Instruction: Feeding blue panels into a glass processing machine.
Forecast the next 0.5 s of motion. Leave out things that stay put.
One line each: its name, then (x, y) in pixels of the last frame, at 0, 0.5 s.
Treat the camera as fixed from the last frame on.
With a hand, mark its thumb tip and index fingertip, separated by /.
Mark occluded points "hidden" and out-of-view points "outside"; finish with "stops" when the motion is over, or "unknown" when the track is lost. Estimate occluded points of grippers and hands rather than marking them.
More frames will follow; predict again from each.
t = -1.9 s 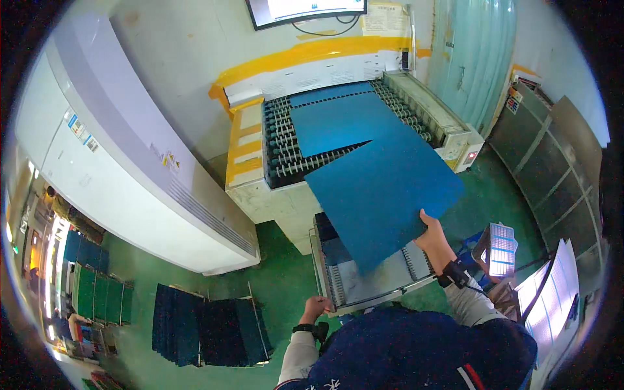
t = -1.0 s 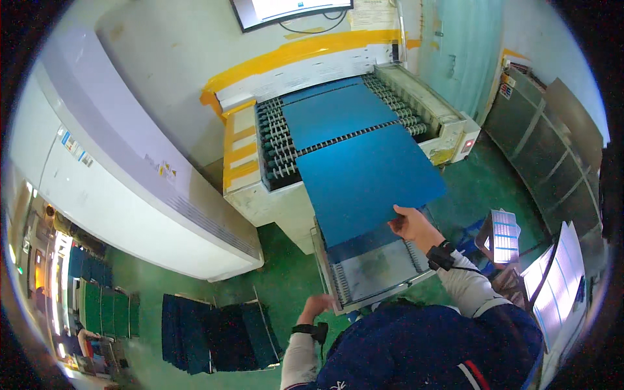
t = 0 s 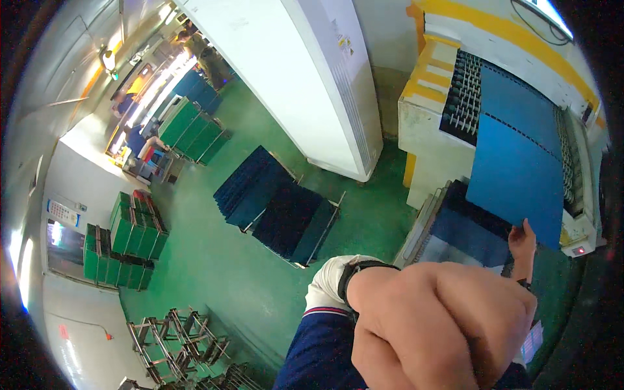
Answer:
left hand: outside (423, 384)/(470, 378)

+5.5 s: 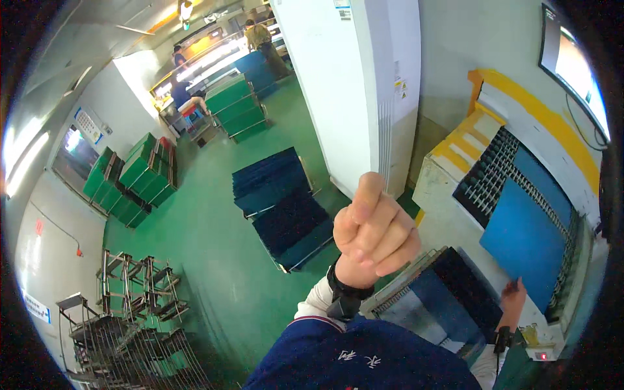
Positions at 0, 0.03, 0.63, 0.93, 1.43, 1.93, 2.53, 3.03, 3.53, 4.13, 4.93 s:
blue panel: (525, 237) (525, 238) (540, 235) (540, 235) (535, 233) (542, 212) stops
blue panel: hidden hidden hidden hidden hidden hidden hidden hidden (450, 308) (505, 286) (518, 281)
left hand: (352, 206)/(358, 216) (352, 207)/(358, 216) outside (431, 370)/(439, 375) (409, 351)/(437, 385) (421, 384)/(437, 385) (418, 354)/(389, 344) (389, 351)/(395, 354) (403, 370)/(408, 367) unknown
right hand: (523, 278)/(516, 283) (523, 278)/(516, 284) (507, 300)/(501, 301) (503, 310)/(497, 311) (511, 260)/(521, 251) (511, 256)/(518, 249) (453, 315)/(463, 305) (452, 315)/(461, 309) (448, 311)/(449, 312) (519, 319)/(516, 323) (504, 321)/(501, 321)

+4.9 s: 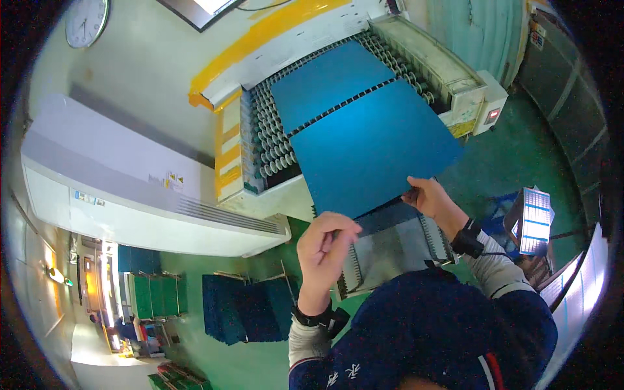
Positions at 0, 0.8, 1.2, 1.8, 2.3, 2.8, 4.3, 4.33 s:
blue panel: (372, 148) (370, 142) (362, 140) (365, 133) (367, 129) (366, 124) (337, 107) (337, 107)
left hand: (354, 237)/(354, 231) (339, 261)/(334, 265) (335, 282)/(333, 282) (343, 282)/(338, 283) (345, 279)/(335, 279) (345, 279)/(339, 280) (350, 292)/(339, 286) (352, 292)/(337, 285)
right hand: (410, 177)/(410, 179) (399, 171)/(398, 178) (391, 168)/(390, 174) (393, 162)/(393, 168) (393, 157)/(393, 163) (391, 153)/(392, 159) (381, 156)/(379, 166) (381, 159)/(380, 169)

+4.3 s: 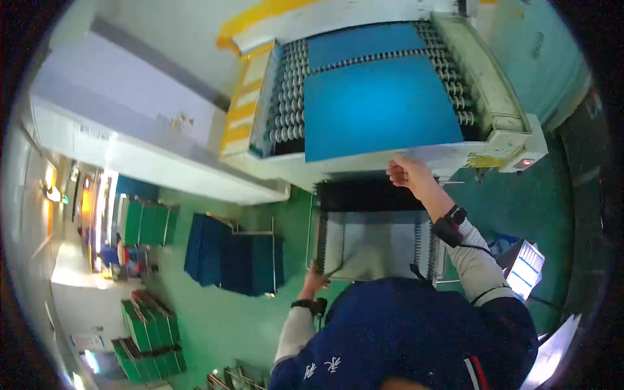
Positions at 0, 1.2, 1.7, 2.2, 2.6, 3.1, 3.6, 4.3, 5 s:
blue panel: hidden (365, 217) (365, 215) (375, 184) (405, 175) (373, 177) (368, 176) (369, 169) (364, 161)
left hand: (326, 276)/(315, 263) (336, 275)/(314, 261) (332, 272)/(324, 266) (329, 257)/(323, 259) (340, 259)/(338, 260) (349, 265)/(356, 249) (340, 238)/(347, 240) (328, 226)/(339, 221) (323, 223)/(331, 220)
right hand: (395, 162)/(391, 171) (380, 216)/(382, 211) (380, 214)/(386, 211) (428, 196)/(429, 194) (440, 213)/(437, 209) (384, 236)/(379, 242) (380, 241)/(375, 247) (511, 181)/(506, 185) (516, 170)/(508, 175)

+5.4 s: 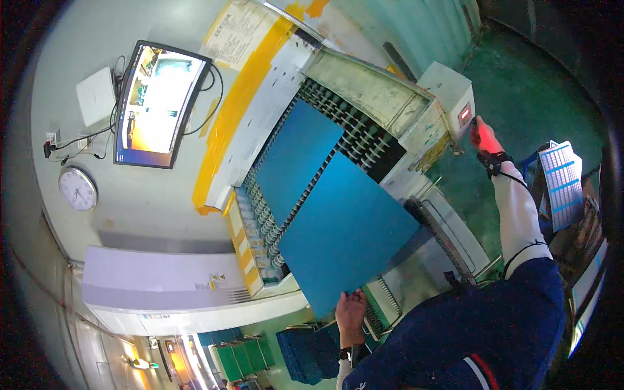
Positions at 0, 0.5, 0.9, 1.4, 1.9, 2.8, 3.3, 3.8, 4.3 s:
blue panel: (344, 232) (345, 225) (344, 223) (342, 219) (341, 215) (338, 209) (335, 205) (331, 197) (331, 197)
left hand: (340, 295)/(346, 289) (334, 289)/(339, 287) (327, 282)/(333, 281) (324, 279)/(330, 279) (321, 273)/(327, 276) (319, 271)/(325, 268) (316, 269)/(323, 264) (331, 274)/(337, 270) (351, 284)/(355, 283)

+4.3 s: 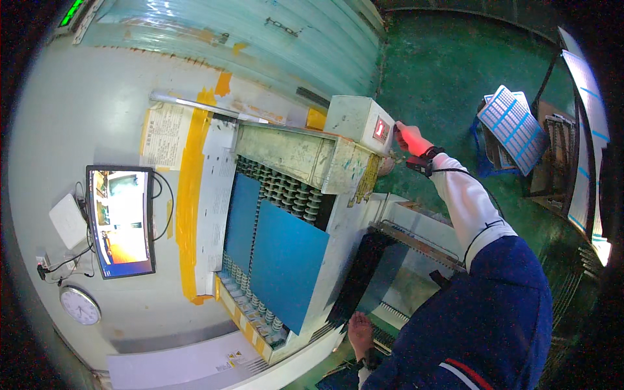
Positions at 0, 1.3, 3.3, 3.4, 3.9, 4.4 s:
left hand: (351, 319)/(354, 316) (358, 322)/(363, 317) (376, 319)/(376, 319) (358, 320)/(363, 317) (374, 335)/(377, 331) (430, 363)/(427, 359)
right hand: (396, 122)/(398, 133) (397, 120)/(399, 133) (399, 132)/(401, 147) (392, 155)/(398, 167) (375, 287)/(372, 280) (384, 282)/(376, 277)

